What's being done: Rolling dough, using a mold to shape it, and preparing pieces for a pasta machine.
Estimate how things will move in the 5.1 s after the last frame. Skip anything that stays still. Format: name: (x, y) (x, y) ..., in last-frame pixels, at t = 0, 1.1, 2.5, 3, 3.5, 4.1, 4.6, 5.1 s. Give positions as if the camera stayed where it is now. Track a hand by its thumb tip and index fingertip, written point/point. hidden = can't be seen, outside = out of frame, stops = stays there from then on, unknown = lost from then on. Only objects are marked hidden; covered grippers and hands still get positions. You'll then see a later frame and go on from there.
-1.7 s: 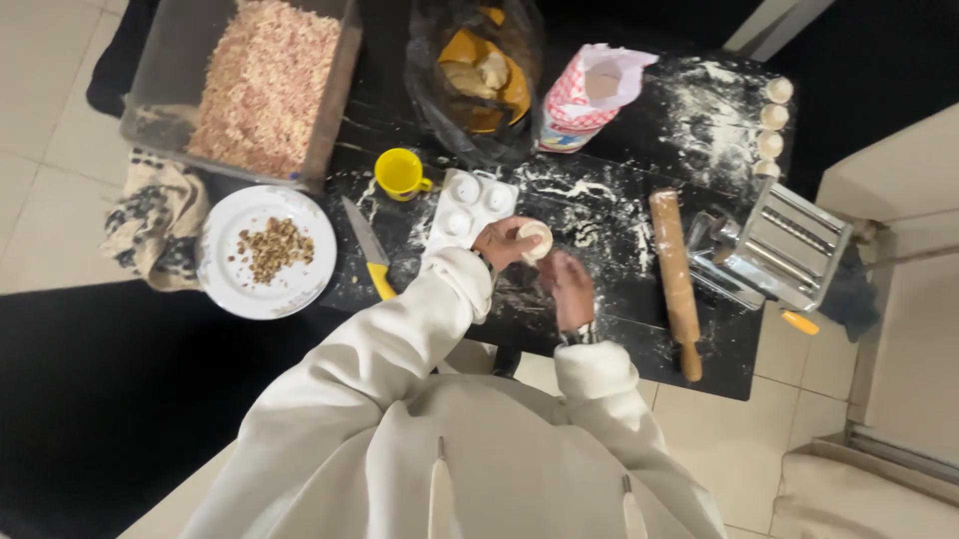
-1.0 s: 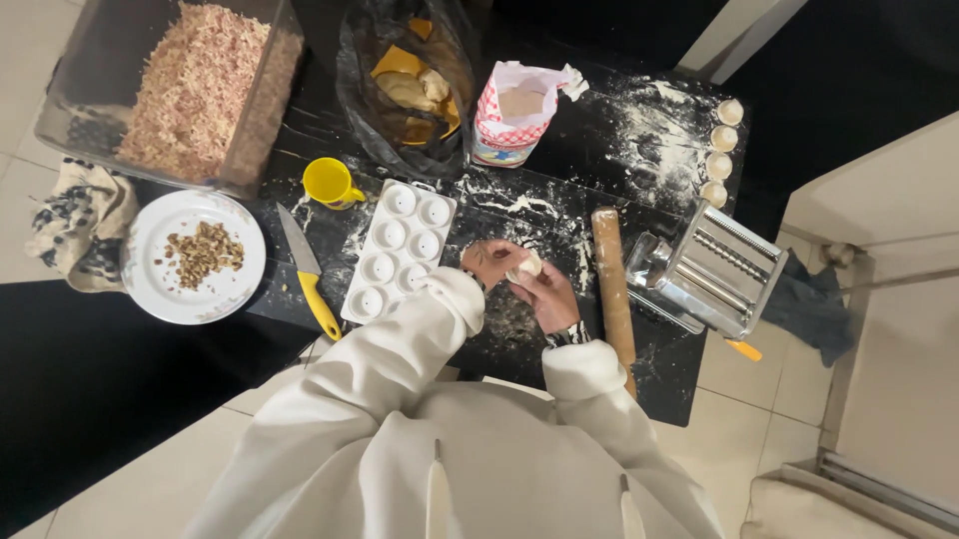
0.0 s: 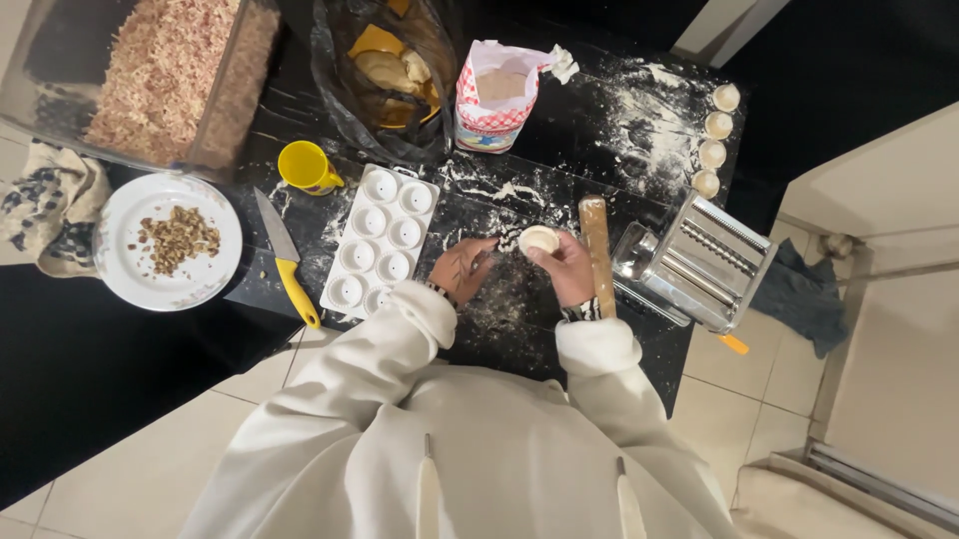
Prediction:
round filled pasta piece: (538, 241) (537, 228) (512, 278) (504, 316) (579, 380) (745, 397) (811, 220) (684, 216)
left hand: (490, 262)/(494, 239) (496, 305)/(515, 267) (521, 302)/(520, 261) (496, 335)/(497, 292) (546, 368)/(554, 343) (697, 402)/(707, 379) (668, 240)/(658, 233) (635, 219)/(639, 197)
right hand: (535, 247)/(535, 230) (542, 229)/(538, 220) (518, 279)/(511, 263) (504, 318)/(500, 305) (584, 385)/(583, 371) (752, 403)/(742, 385) (819, 223)/(812, 212) (683, 220)/(684, 210)

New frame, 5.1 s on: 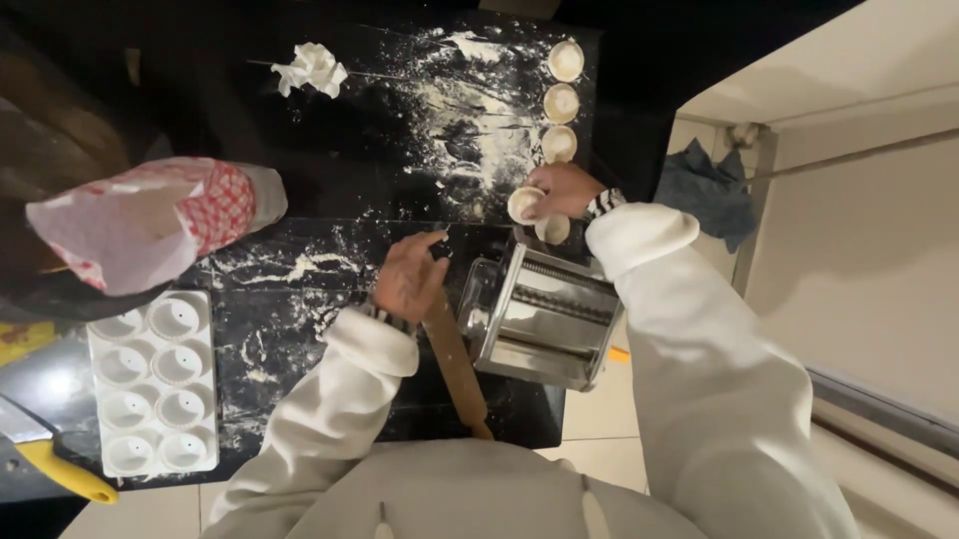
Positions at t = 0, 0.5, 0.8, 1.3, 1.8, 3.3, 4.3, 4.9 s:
round filled pasta piece: (526, 205) (515, 225) (512, 225) (508, 192) stops
white eight-cavity pasta mold: (153, 385) (153, 385) (153, 385) (153, 385) (153, 385) (111, 404) outside outside
yellow plastic cup: (22, 340) (22, 340) (22, 340) (22, 340) (22, 340) outside outside outside
large lump of dough: outside outside outside outside outside outside outside (32, 100)
left hand: (442, 262)/(439, 232) (464, 242)/(464, 209) (459, 246)/(456, 213) (436, 285)/(432, 256) (335, 462)/(314, 446) outside (87, 287)/(90, 269) (52, 304)/(29, 274)
right hand: (524, 214)/(527, 193) (526, 237)/(517, 211) (503, 215)/(510, 213) (523, 205)/(518, 185) (403, 411)/(383, 388) (200, 371)/(211, 333) (110, 293)/(75, 275) (54, 108)/(42, 96)

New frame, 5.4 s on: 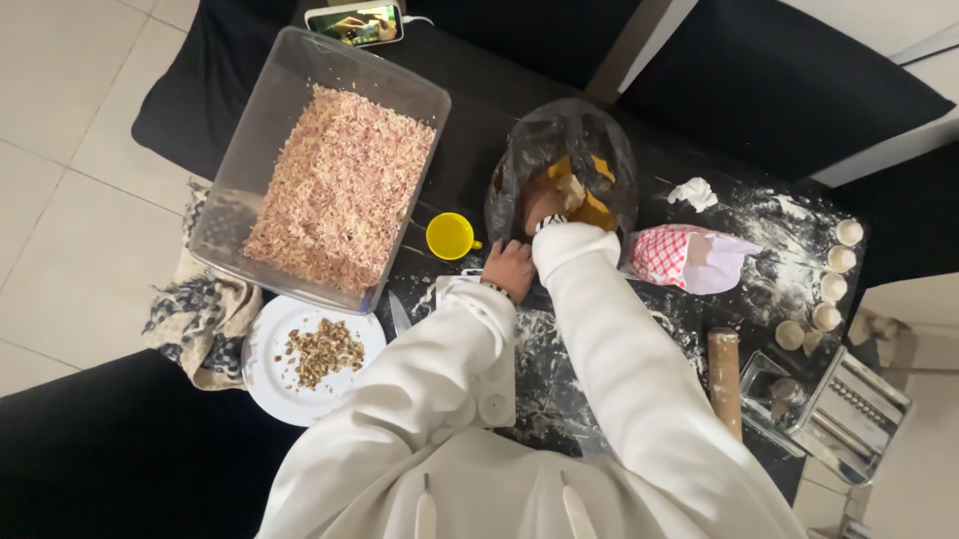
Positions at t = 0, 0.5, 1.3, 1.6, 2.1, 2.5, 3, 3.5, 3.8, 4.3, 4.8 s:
yellow-handled knife: (399, 314) (399, 314) (399, 314) (399, 314) (399, 314) (399, 314) (399, 314) (399, 314) (399, 314) (399, 314) (411, 387)
large lump of dough: (551, 192) (547, 195) (549, 200) (549, 202) (536, 207) (549, 202) (546, 227) (578, 278) (572, 395) (594, 446) (606, 456)
left hand: (531, 270)/(531, 263) (527, 263)/(529, 259) (526, 264)/(529, 260) (526, 263)/(526, 261) (522, 267)/(523, 264) (528, 263)/(530, 259) (527, 261)/(527, 258) (530, 299)/(522, 258) (528, 401)/(560, 372) (598, 449)/(600, 424) (451, 405)/(430, 396)
right hand: (515, 199)/(518, 181) (524, 199)/(530, 185) (525, 213)/(521, 206) (533, 210)/(535, 202) (528, 209)/(538, 183) (533, 233)/(525, 201) (540, 229)/(543, 216) (584, 294)/(606, 270) (590, 421)/(607, 391) (635, 429)/(599, 421) (635, 419)/(626, 419)

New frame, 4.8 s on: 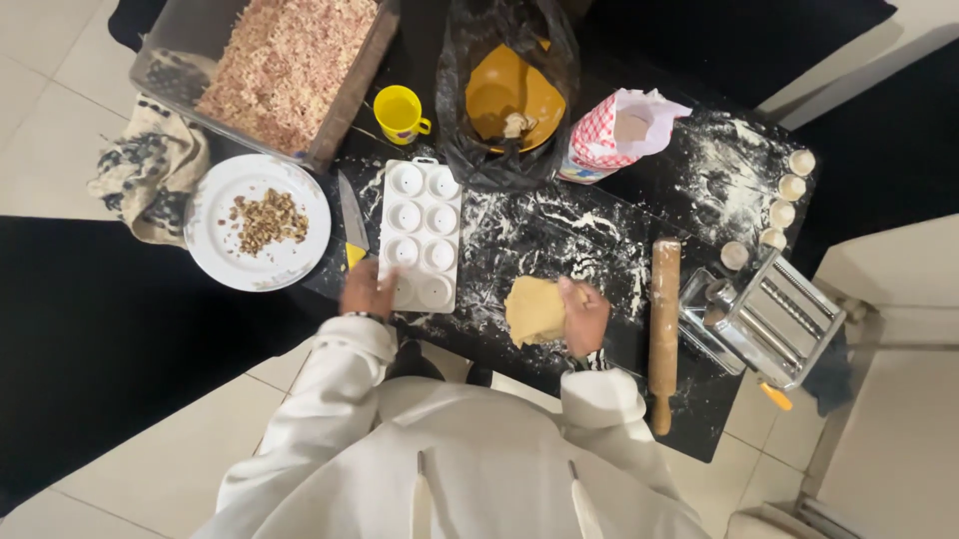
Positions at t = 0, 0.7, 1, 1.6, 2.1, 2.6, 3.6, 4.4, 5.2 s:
yellow-handled knife: (355, 240) (335, 250) (360, 269) (637, 363) (578, 317) (567, 313) (562, 312) (565, 311) (561, 327)
large lump of dough: (536, 310) (504, 309) (518, 306) (536, 297) (548, 289) (559, 291) (559, 292) (571, 293) (571, 298)
left hand: (397, 271)/(378, 262) (337, 285)/(321, 291) (357, 311)/(345, 309) (574, 365)/(576, 351) (544, 319)/(530, 262) (545, 324)/(535, 260) (542, 269)/(551, 262) (553, 283)/(552, 257) (560, 315)/(536, 270)
right hand: (569, 281)/(562, 285) (513, 291)/(513, 288) (538, 285)/(547, 267) (603, 352)/(597, 352) (576, 342)/(590, 338) (565, 338)/(575, 341) (563, 341)/(566, 345) (557, 338)/(566, 340) (555, 342)/(558, 336)

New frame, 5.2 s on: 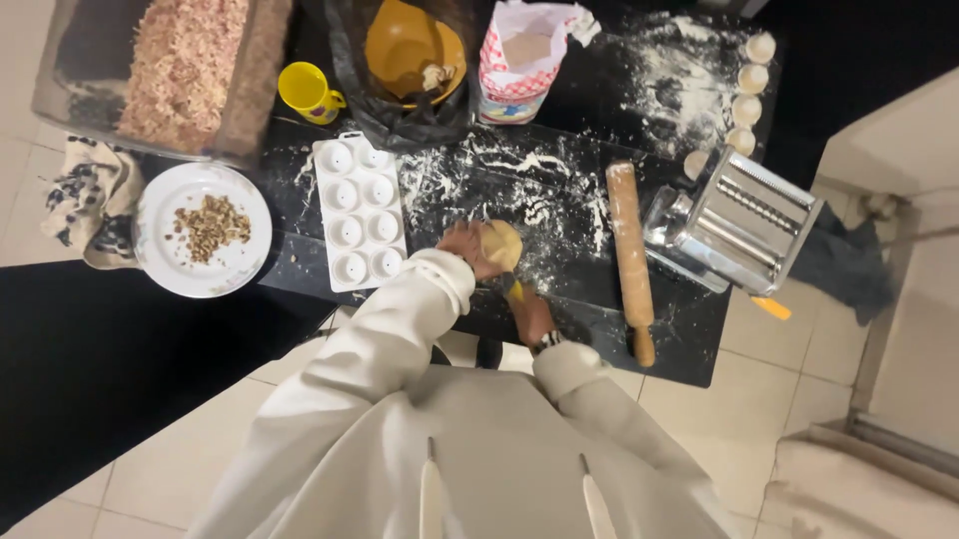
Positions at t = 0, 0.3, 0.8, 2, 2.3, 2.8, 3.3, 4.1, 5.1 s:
yellow-handled knife: (514, 281) (521, 272) (552, 245) (536, 252) (536, 252) (536, 252) (544, 258) (554, 265) (301, 223)
large lump of dough: (494, 246) (479, 255) (461, 268) (411, 159) (424, 51) (392, 57) stops
small piece of dough: hidden hidden (502, 241) (490, 227) (483, 236) (482, 240) (501, 251) (485, 280) (287, 277)
left hand: (502, 268)/(475, 227) (486, 272)/(471, 230) (458, 292)/(459, 242) (412, 190)/(414, 132) (438, 79)/(414, 9) (443, 138)/(443, 114) (417, 123)/(408, 75) (496, 289)/(491, 257) (269, 263)/(285, 252)
right hand: (514, 298)/(519, 293) (526, 291)/(531, 282) (543, 279)/(559, 254) (487, 223)/(481, 204) (477, 244)/(476, 229) (475, 254)/(491, 212) (492, 246)/(509, 240) (540, 294)/(544, 291) (302, 276)/(305, 264)

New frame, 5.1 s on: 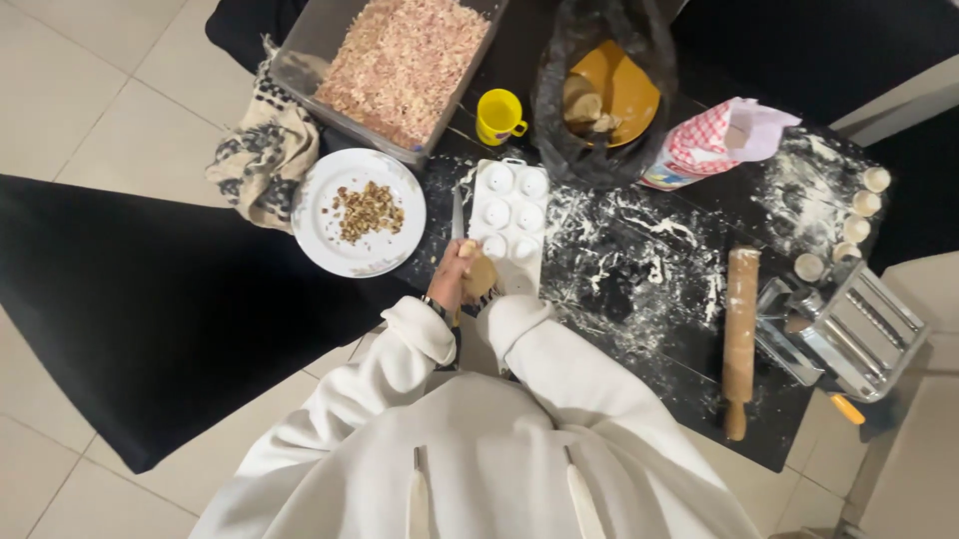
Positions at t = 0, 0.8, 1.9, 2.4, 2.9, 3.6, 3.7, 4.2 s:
small piece of dough: (477, 271) (510, 238) (556, 221) (548, 246) (551, 296) (608, 352) (607, 351) (593, 307)
left hand: (465, 255)/(476, 247) (510, 229)/(511, 219) (554, 191)/(561, 192) (547, 218)/(556, 219) (551, 263)/(561, 268) (605, 300)/(603, 317) (599, 300)/(600, 314) (582, 281)/(589, 280)
right hand: (455, 273)/(457, 262) (747, 137)/(747, 125) (691, 118)/(695, 112) (785, 222)/(774, 213) (733, 279)/(724, 268) (792, 325)/(767, 310) (776, 317)/(753, 304) (693, 299)/(701, 295)

